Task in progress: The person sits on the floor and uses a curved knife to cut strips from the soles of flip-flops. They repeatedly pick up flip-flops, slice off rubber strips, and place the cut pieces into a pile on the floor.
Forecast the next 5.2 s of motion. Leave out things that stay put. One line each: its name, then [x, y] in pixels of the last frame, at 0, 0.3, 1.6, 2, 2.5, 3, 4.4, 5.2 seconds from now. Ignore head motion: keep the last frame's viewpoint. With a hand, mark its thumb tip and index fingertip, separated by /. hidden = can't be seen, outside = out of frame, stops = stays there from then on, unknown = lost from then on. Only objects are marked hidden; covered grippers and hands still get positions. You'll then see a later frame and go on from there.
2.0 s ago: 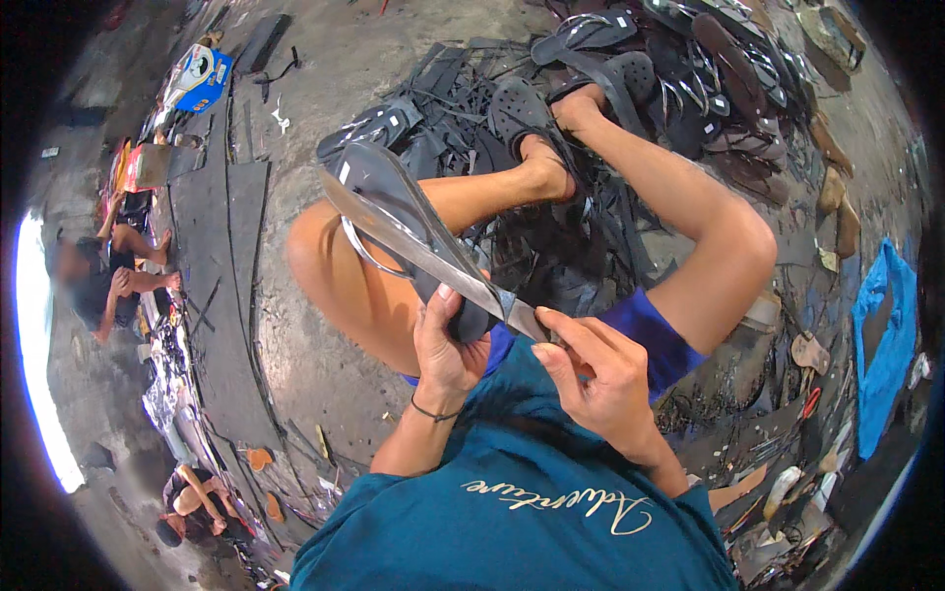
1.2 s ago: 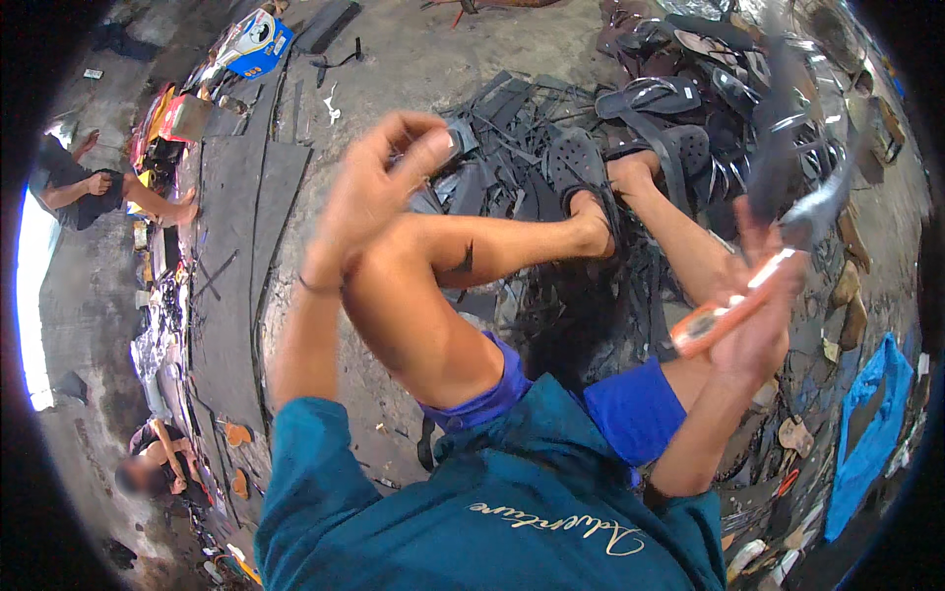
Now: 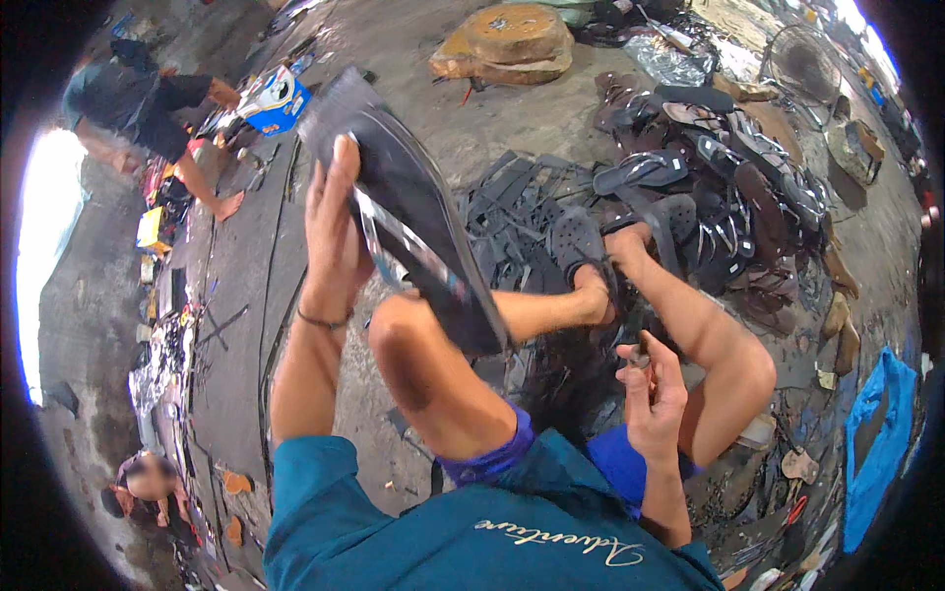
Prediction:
curved knife with orange handle: [638, 337] [525, 418] [539, 473] [489, 424] [577, 332] [573, 420] [478, 321] [553, 304]
black flip-flop with silver straps: [406, 214] [445, 420] [484, 477] [503, 498] [499, 388] [505, 353] [485, 374] [504, 430]
left hand: [343, 148]/[377, 142] [409, 355]/[417, 337] [497, 469]/[505, 425] [541, 501]/[555, 444] [489, 390]/[519, 353] [497, 371]/[516, 359] [458, 387]/[504, 393] [502, 389]/[498, 358]
right hand: [631, 370]/[643, 338] [568, 471]/[574, 447] [609, 505]/[610, 480] [577, 468]/[572, 421] [599, 436]/[621, 364] [606, 481]/[617, 457] [524, 368]/[526, 335] [549, 368]/[556, 344]

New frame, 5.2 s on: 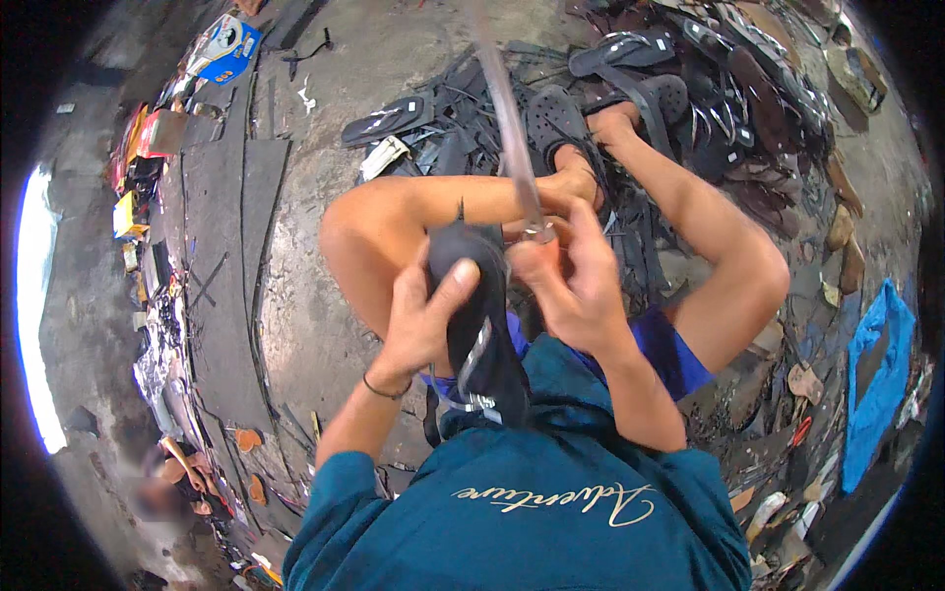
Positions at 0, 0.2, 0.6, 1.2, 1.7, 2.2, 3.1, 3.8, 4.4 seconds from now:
curved knife with orange handle: [523, 174] [535, 221] [527, 319] [495, 290] [471, 195] [517, 207] [494, 275] [468, 239] [726, 99]
black flip-flop with silver straps: [478, 328] [422, 312] [421, 350] [440, 357] [442, 279] [470, 190] [454, 231] [447, 245] [664, 95]
left hand: [472, 279]/[468, 247] [395, 237]/[416, 221] [402, 272]/[426, 262] [448, 309]/[463, 288] [488, 293]/[467, 231] [433, 166]/[486, 156] [457, 244]/[483, 250] [445, 264]/[477, 266] [584, 159]/[575, 178]
right hand: [525, 249]/[533, 222] [582, 298]/[592, 262] [584, 359]/[593, 325] [596, 333]/[593, 290] [585, 273]/[533, 221] [579, 309]/[596, 255] [557, 337]/[567, 303] [535, 299]/[537, 257] [705, 145]/[682, 147]

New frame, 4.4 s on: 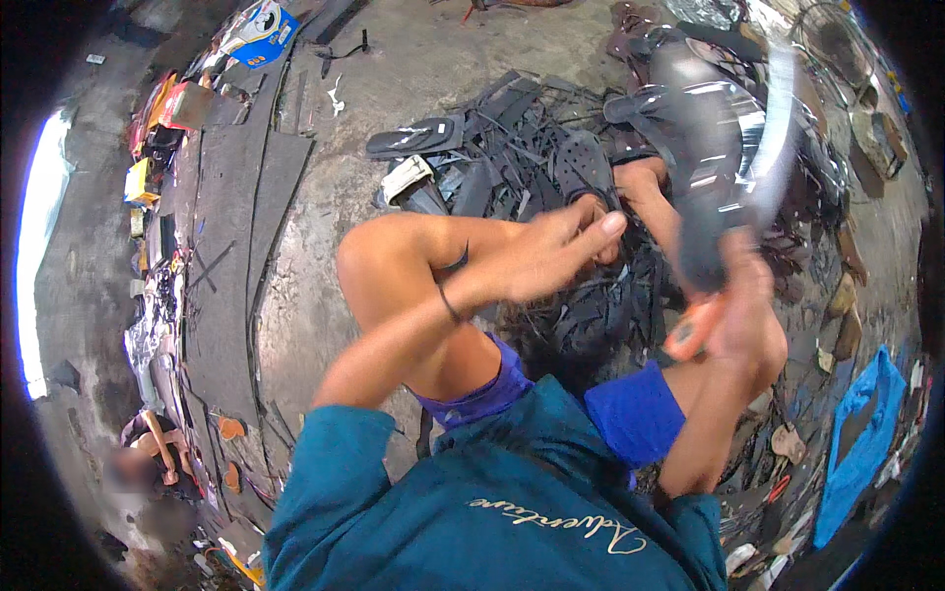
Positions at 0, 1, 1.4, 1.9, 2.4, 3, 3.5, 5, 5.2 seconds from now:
curved knife with orange handle: [765, 185] [765, 186] [576, 266] [507, 366] [510, 387] [513, 417] [579, 289] [538, 315] [512, 293]
black flip-flop with silver straps: [413, 139] [456, 37] [433, 278] [455, 365] [460, 349] [464, 446] [471, 380] [479, 265] [476, 273]
left hand: [620, 227]/[604, 238] [430, 34]/[421, 28] [369, 184]/[405, 189] [419, 306]/[413, 261] [463, 332]/[455, 252] [496, 445]/[508, 390] [545, 427]/[545, 336] [489, 313]/[493, 286] [460, 308]/[496, 301]
right hand: [736, 229]/[713, 223] [764, 231]/[748, 217] [612, 362]/[623, 325] [561, 422]/[571, 392] [574, 293]/[570, 267] [590, 466]/[595, 434] [609, 389]/[607, 318] [575, 384]/[582, 361] [563, 382]/[572, 346]

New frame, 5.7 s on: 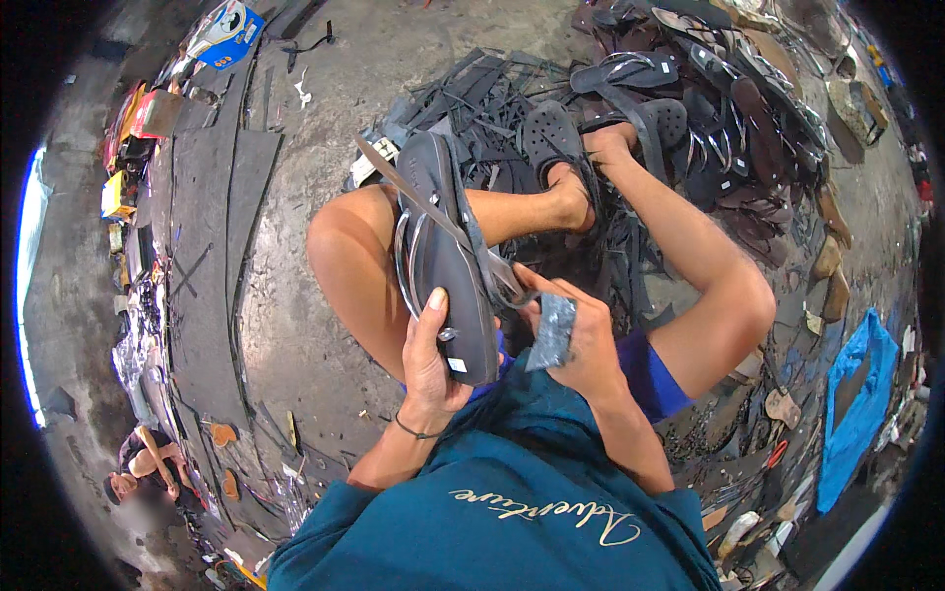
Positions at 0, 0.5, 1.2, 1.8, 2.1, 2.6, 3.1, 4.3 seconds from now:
curved knife with orange handle: [455, 232] [433, 136] [598, 196] [507, 341] [488, 332] [539, 294] [604, 299] [534, 318]
black flip-flop with silver straps: [446, 259] [446, 255] [457, 332] [412, 375] [421, 387] [403, 373] [472, 220] [446, 246]
left hand: [433, 292]/[466, 290] [431, 295]/[468, 289] [450, 252]/[451, 237] [395, 311]/[412, 289] [430, 338]/[446, 315] [479, 350]/[465, 296] [448, 196]/[505, 181] [454, 240]/[477, 233]
right hand: [526, 312]/[525, 273] [475, 210]/[478, 163] [593, 274]/[591, 240] [578, 384]/[588, 347] [583, 378]/[585, 337] [556, 314]/[517, 254] [595, 321]/[603, 256] [587, 390]/[591, 363]

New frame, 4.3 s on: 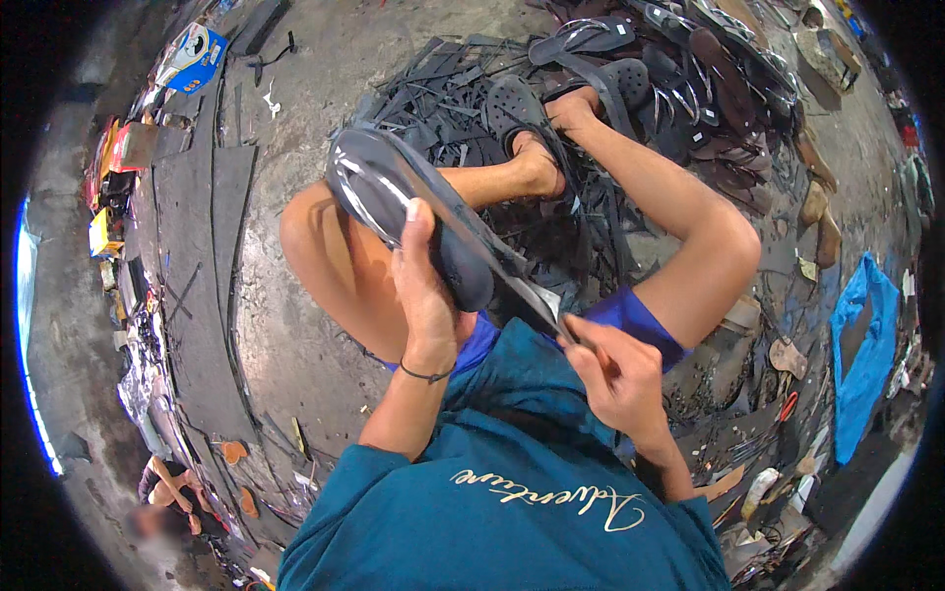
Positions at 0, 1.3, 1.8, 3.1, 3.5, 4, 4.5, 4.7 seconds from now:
curved knife with orange handle: [509, 278] [423, 157] [531, 232] [392, 211] [582, 183] [569, 177] [636, 112] [638, 116]
black flip-flop with silver straps: [411, 214] [413, 240] [423, 290] [425, 333] [402, 244] [398, 177] [462, 150] [468, 153]
left hand: [415, 206]/[441, 200] [416, 267]/[450, 276] [368, 214]/[382, 203] [380, 250]/[384, 224] [426, 246]/[379, 188] [271, 139]/[290, 129] [350, 172]/[362, 158] [368, 177]/[386, 153]
right hand: [573, 346]/[575, 318] [464, 187]/[471, 167] [525, 258]/[532, 219] [473, 257]/[467, 223] [578, 246]/[555, 245] [544, 271]/[534, 246] [570, 191]/[567, 176] [549, 206]/[554, 169]

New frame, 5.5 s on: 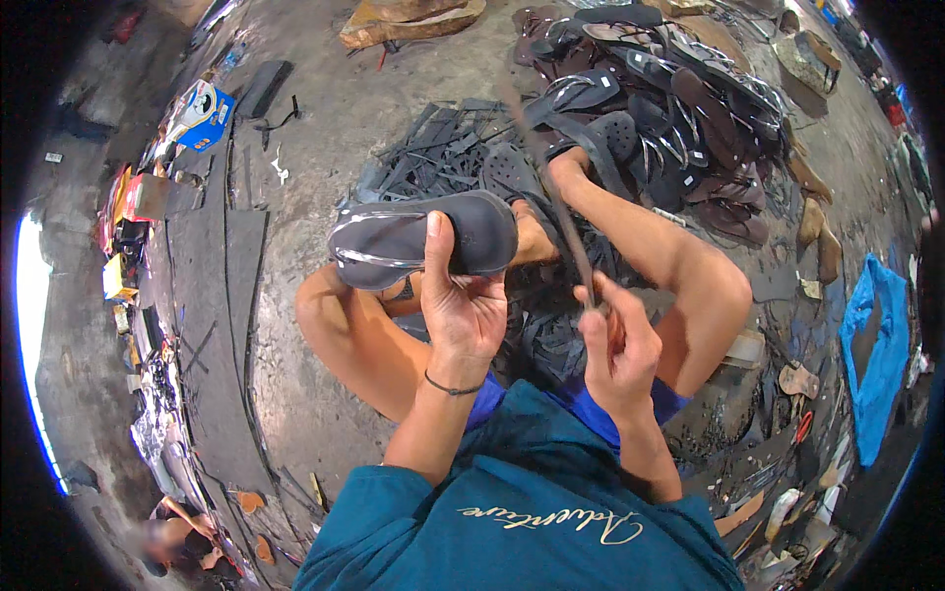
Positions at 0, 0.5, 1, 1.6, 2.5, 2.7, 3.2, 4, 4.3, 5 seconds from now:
curved knife with orange handle: [569, 236] [525, 273] [499, 247] [510, 362] [507, 349] [581, 251] [571, 244] [580, 226] [600, 210] [588, 262]
black flip-flop with silver straps: [424, 239] [423, 250] [443, 297] [412, 306] [446, 255] [445, 247] [452, 243] [444, 268] [485, 278] [435, 285]
left hand: [431, 223]/[443, 207] [426, 238]/[445, 222] [462, 292]/[484, 277] [413, 315]/[449, 306] [416, 255]/[476, 228] [401, 246]/[472, 207] [405, 234]/[478, 197] [393, 277]/[483, 252] [497, 320]/[482, 255] [423, 289]/[427, 267]
right hand: [583, 312]/[597, 278] [568, 347]/[581, 318] [551, 327]/[563, 293] [577, 414]/[580, 385] [487, 358]/[497, 341] [528, 331]/[535, 326] [529, 320]/[529, 310] [540, 304]/[538, 292] [573, 273]/[558, 262] [511, 343]/[523, 324]

